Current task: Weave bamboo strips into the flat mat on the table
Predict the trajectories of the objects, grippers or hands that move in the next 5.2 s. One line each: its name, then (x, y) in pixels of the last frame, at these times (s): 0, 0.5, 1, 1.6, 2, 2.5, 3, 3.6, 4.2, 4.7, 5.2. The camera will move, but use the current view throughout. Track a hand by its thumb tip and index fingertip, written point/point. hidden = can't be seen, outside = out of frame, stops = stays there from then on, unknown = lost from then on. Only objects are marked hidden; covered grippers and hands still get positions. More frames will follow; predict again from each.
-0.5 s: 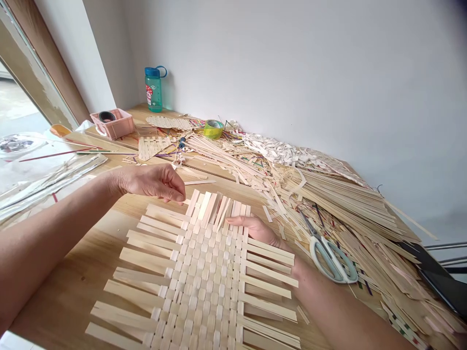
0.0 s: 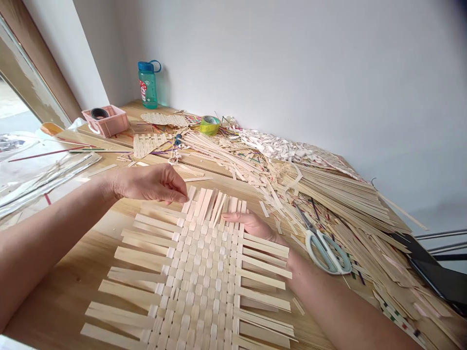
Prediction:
single thin bamboo strip: (139, 193) (143, 190) (147, 192) (148, 194) (151, 196) (154, 195) (152, 194) (154, 196) (155, 196) (157, 198) (158, 201)
left hand: (186, 201)/(178, 209) (187, 200)/(181, 207) (189, 200)/(180, 208) (190, 200)/(182, 208) (188, 201)/(183, 207) (189, 198)/(183, 203) (190, 196)/(186, 201) (187, 195)/(186, 201) (187, 196)/(187, 201) (188, 202)/(187, 207) (191, 207)/(183, 214)

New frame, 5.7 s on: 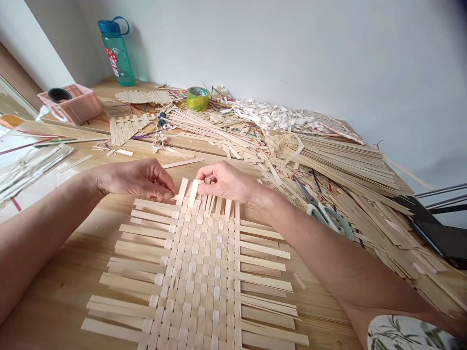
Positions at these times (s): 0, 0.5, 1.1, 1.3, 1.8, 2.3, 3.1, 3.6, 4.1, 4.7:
single thin bamboo strip: (144, 194) (146, 196) (148, 195) (148, 195) (151, 192) (150, 194) (146, 194) (151, 191) stops
left hand: (175, 200)/(171, 206) (177, 199)/(175, 207) (174, 198)/(172, 205) (173, 197)/(172, 204) (174, 194)/(177, 194) (174, 195)/(174, 201) (170, 195)/(173, 202) (170, 196)/(174, 198) stops
right hand: (194, 191)/(198, 193) (193, 190)/(196, 191) (201, 191)/(201, 186) (203, 191)/(202, 188) (206, 191)/(205, 188) (201, 192)/(203, 190) (197, 192)/(198, 189) (205, 189)/(204, 186) (204, 189)/(201, 191) (209, 193)/(204, 190)

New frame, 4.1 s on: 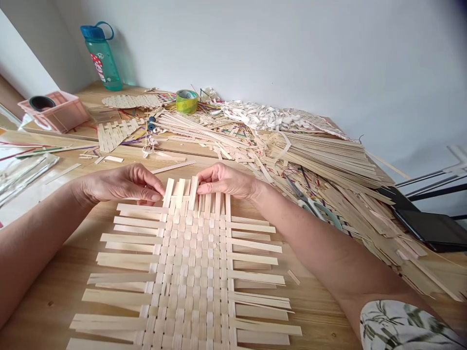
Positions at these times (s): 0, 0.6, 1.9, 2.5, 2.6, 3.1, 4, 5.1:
large woven bamboo mat: (189, 267) (190, 268) (188, 270) (185, 265) (185, 262) (184, 258) (183, 259) (184, 262)
left hand: (160, 200)/(165, 202) (160, 199)/(166, 202) (162, 200)/(163, 204) (152, 192)/(157, 194) (149, 190)/(155, 192) (147, 190)/(154, 191) (147, 192)/(149, 197) (155, 194)/(155, 199)
right hand: (196, 193)/(193, 195) (201, 197)/(196, 194) (194, 196)/(194, 199) (198, 190)/(188, 178) (199, 190)/(189, 184) (196, 194)/(188, 186) (194, 192)/(195, 192) (194, 192)/(192, 190)

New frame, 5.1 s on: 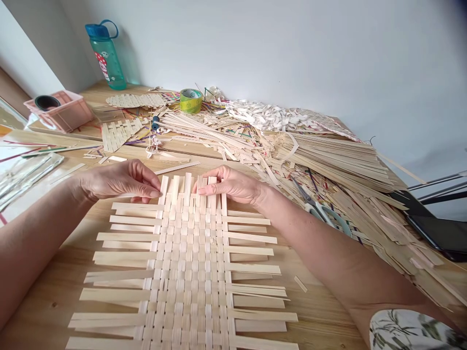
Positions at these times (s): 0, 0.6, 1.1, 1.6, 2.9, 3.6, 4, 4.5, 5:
left hand: (159, 196)/(158, 200) (155, 195)/(160, 197) (154, 195)/(159, 197) (154, 194)/(161, 197) (154, 194)/(160, 196) (153, 193)/(159, 194) (160, 194)/(164, 198) (155, 196)/(156, 203) (153, 195)/(148, 204)
right hand: (199, 194)/(196, 192) (202, 186)/(201, 180) (202, 186)/(201, 181) (203, 185)/(200, 180) (201, 189)/(201, 185) (201, 191)/(199, 185) (200, 191)/(201, 192) (201, 196)/(198, 191) (197, 192)/(200, 190)

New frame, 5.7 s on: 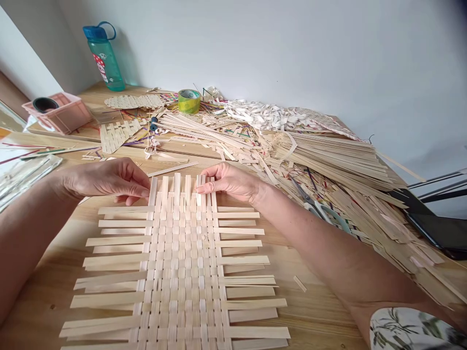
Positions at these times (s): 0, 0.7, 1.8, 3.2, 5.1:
large woven bamboo mat: (180, 266) (179, 262) (180, 258) (185, 261) (176, 256)
left hand: (152, 196)/(144, 207) (150, 194)/(145, 205) (149, 194)/(155, 203) (154, 193)/(155, 202) (142, 195)/(130, 207)
right hand: (196, 193)/(199, 191) (193, 184)/(200, 187) (199, 180)/(198, 179) (204, 189)/(201, 184) (195, 196)/(194, 192)

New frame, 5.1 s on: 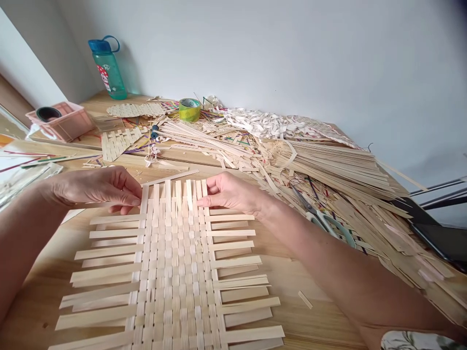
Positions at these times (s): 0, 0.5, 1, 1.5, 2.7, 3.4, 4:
large woven bamboo mat: (175, 269) (174, 271) (173, 272) (175, 270) (175, 271) (179, 274) (184, 276)
single thin bamboo strip: (139, 202) (138, 203) (140, 202) (145, 199) (153, 201) (165, 202) (174, 202)
left hand: (142, 205)/(129, 217) (141, 206)/(128, 216) (142, 205)/(135, 215) (149, 203)/(140, 214) (143, 205)/(134, 217) (147, 203)/(148, 214) (143, 203)/(148, 208)
right hand: (195, 206)/(194, 201) (193, 208)/(205, 203) (197, 197)/(198, 199) (201, 195)/(199, 196) (201, 195)/(205, 201) (207, 198)/(213, 207) (212, 199)/(217, 207)

